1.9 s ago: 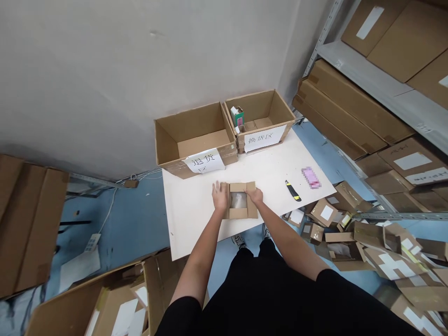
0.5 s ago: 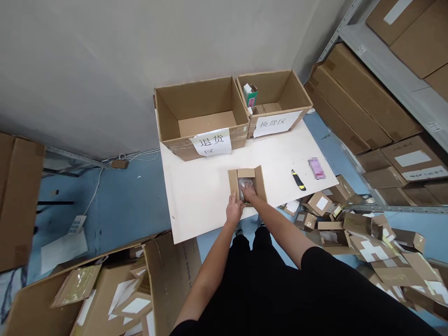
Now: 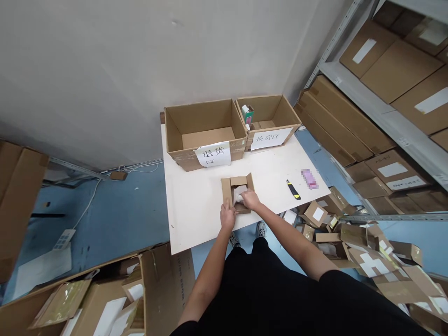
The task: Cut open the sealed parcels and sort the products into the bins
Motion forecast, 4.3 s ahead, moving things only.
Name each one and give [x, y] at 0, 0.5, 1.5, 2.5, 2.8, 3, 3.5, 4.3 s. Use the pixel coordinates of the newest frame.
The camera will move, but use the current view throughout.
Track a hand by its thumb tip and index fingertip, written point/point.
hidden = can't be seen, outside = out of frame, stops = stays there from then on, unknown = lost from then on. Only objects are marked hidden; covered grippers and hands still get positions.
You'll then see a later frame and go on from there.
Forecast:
small open cardboard box: [238, 195] [201, 202] stops
translucent white wrapping sheet: [239, 194] [239, 190] [246, 184] [254, 181] stops
yellow and green product packet: hidden [239, 191] [258, 164] [258, 164] [258, 164] [271, 165] [295, 164] [321, 146]
left hand: [236, 212]/[236, 212] [198, 221]/[199, 218] [232, 205]/[229, 196] [231, 207]/[229, 197] [247, 196]/[247, 192] [255, 190]/[254, 190] [264, 182]/[259, 180] [286, 153]/[274, 141]
right hand: [243, 201]/[241, 196] [246, 192]/[240, 183] [268, 188]/[268, 184] [277, 193]/[281, 186] [266, 197]/[260, 187] [266, 199]/[259, 189] [270, 181]/[267, 175] [285, 152]/[280, 141]

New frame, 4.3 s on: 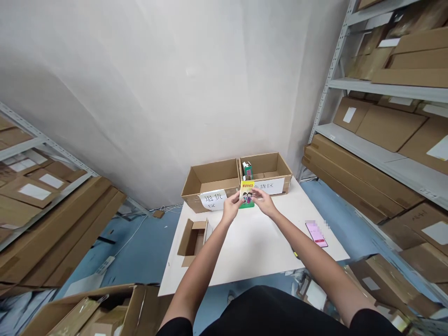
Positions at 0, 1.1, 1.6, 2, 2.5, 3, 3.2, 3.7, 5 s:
yellow and green product packet: [246, 194] [221, 217] [221, 217] [234, 228] [236, 231] [236, 231] [234, 226] [229, 183] [237, 187]
left hand: [247, 199]/[244, 190] [217, 194]/[218, 191] [228, 223]/[229, 224] [233, 236]/[233, 235] [234, 239]/[233, 235] [234, 238]/[233, 236] [231, 230]/[228, 226] [215, 185]/[216, 182] [240, 245]/[235, 238]
right hand: [251, 199]/[250, 190] [232, 189]/[234, 186] [238, 206]/[237, 206] [242, 239]/[241, 234] [241, 243]/[241, 235] [238, 232]/[238, 229] [235, 225]/[236, 222] [227, 184]/[229, 179] [270, 236]/[274, 228]

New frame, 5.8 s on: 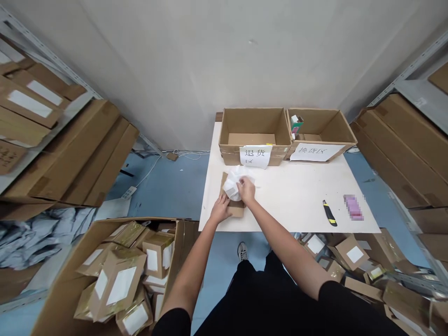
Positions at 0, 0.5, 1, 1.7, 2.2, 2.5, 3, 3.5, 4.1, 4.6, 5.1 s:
small open cardboard box: [232, 198] [242, 195] [341, 204] hidden hidden hidden hidden hidden hidden hidden hidden
translucent white wrapping sheet: [236, 182] [242, 196] [354, 213] hidden hidden hidden hidden hidden hidden hidden hidden
taped parcel with white label: hidden hidden hidden hidden hidden hidden [115, 288] [116, 280] [178, 215] [277, 195] [280, 193]
left hand: [230, 215]/[232, 198] [237, 215]/[240, 210] [324, 221]/[331, 221] [412, 255]/[431, 254] [269, 215]/[271, 202] [183, 257]/[177, 243] [131, 304]/[111, 307] [126, 295]/[111, 295] [171, 237]/[167, 223] [265, 208]/[268, 195] [267, 200]/[258, 187]
right hand: [239, 184]/[238, 181] [244, 207]/[242, 200] [345, 233]/[343, 228] [436, 274]/[441, 265] [289, 203]/[287, 190] [192, 243]/[181, 233] [136, 273]/[120, 270] [139, 264]/[124, 267] [198, 219]/[189, 209] [288, 208]/[285, 197] [289, 202]/[289, 193]

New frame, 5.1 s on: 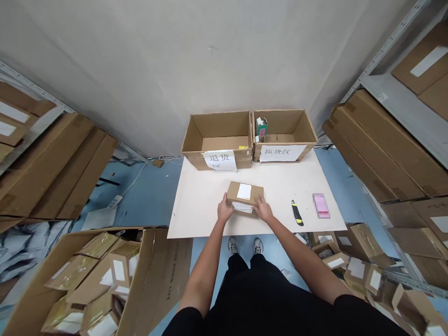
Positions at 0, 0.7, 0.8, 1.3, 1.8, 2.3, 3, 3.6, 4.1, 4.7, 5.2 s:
taped parcel with white label: [245, 198] [245, 201] [251, 202] [253, 202] [252, 203] [253, 201] [250, 202] [252, 199] [252, 200] [255, 200] [257, 199]
black and yellow utility knife: [297, 213] [297, 213] [295, 206] [273, 199] [248, 193] [261, 208] [273, 195] [277, 207] [278, 208] [274, 206] [273, 189]
left hand: [231, 206]/[224, 192] [242, 208]/[238, 190] [245, 208]/[246, 190] [247, 209]/[246, 189] [250, 208]/[245, 190] [250, 208]/[247, 191] [252, 208]/[242, 197] [254, 210]/[255, 199] [255, 209]/[255, 199] [250, 200]/[248, 188] [245, 205]/[254, 196]
right hand: [254, 206]/[255, 197] [277, 202]/[281, 193] [292, 206]/[296, 200] [275, 196]/[274, 189] [250, 195]/[249, 191] [257, 214]/[256, 207] [262, 201]/[272, 189] [275, 204]/[274, 198] [276, 207]/[272, 202] [266, 207]/[276, 199] [264, 188]/[273, 180]

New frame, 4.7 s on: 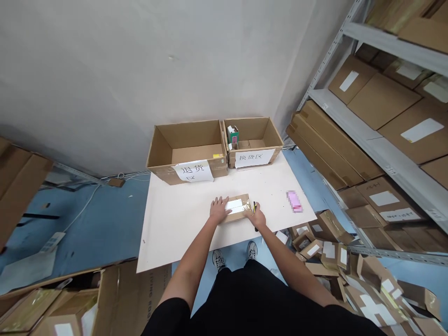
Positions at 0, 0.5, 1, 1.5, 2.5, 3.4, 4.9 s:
taped parcel with white label: [236, 208] [237, 207] [234, 206] [234, 206] [233, 206] [232, 206] [208, 221]
black and yellow utility knife: [255, 211] [252, 194] [255, 187] [261, 208] [260, 210] [260, 212] [224, 220]
left hand: [231, 209]/[228, 197] [226, 216]/[234, 204] [241, 217]/[236, 204] [242, 217]/[237, 205] [241, 216]/[236, 204] [241, 216]/[236, 204] [203, 234]/[201, 218]
right hand: [248, 213]/[256, 203] [243, 195]/[251, 185] [249, 190]/[254, 181] [256, 206]/[255, 202] [256, 205]/[256, 202] [254, 212]/[256, 207] [221, 208]/[221, 216]

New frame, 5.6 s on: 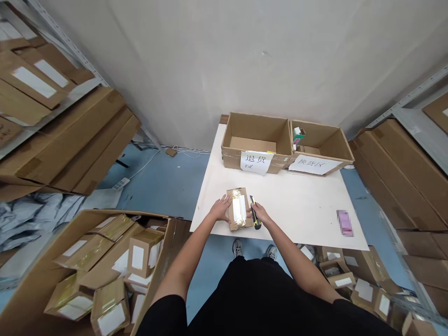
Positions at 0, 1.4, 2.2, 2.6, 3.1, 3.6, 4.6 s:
taped parcel with white label: [239, 208] [267, 203] [269, 203] [277, 202] [281, 202] stops
black and yellow utility knife: [255, 214] [271, 196] [285, 225] [299, 214] [302, 200] [309, 214] [315, 216]
left hand: [230, 224]/[233, 199] [262, 217]/[264, 194] [263, 216]/[263, 193] [281, 216]/[270, 197] [283, 210]/[275, 202] [287, 212]/[283, 203] [286, 212]/[283, 204]
right hand: [251, 202]/[249, 207] [269, 200]/[267, 192] [284, 229]/[277, 220] [290, 211]/[302, 206] [293, 201]/[303, 193] [307, 210]/[305, 204] [310, 216]/[306, 209]

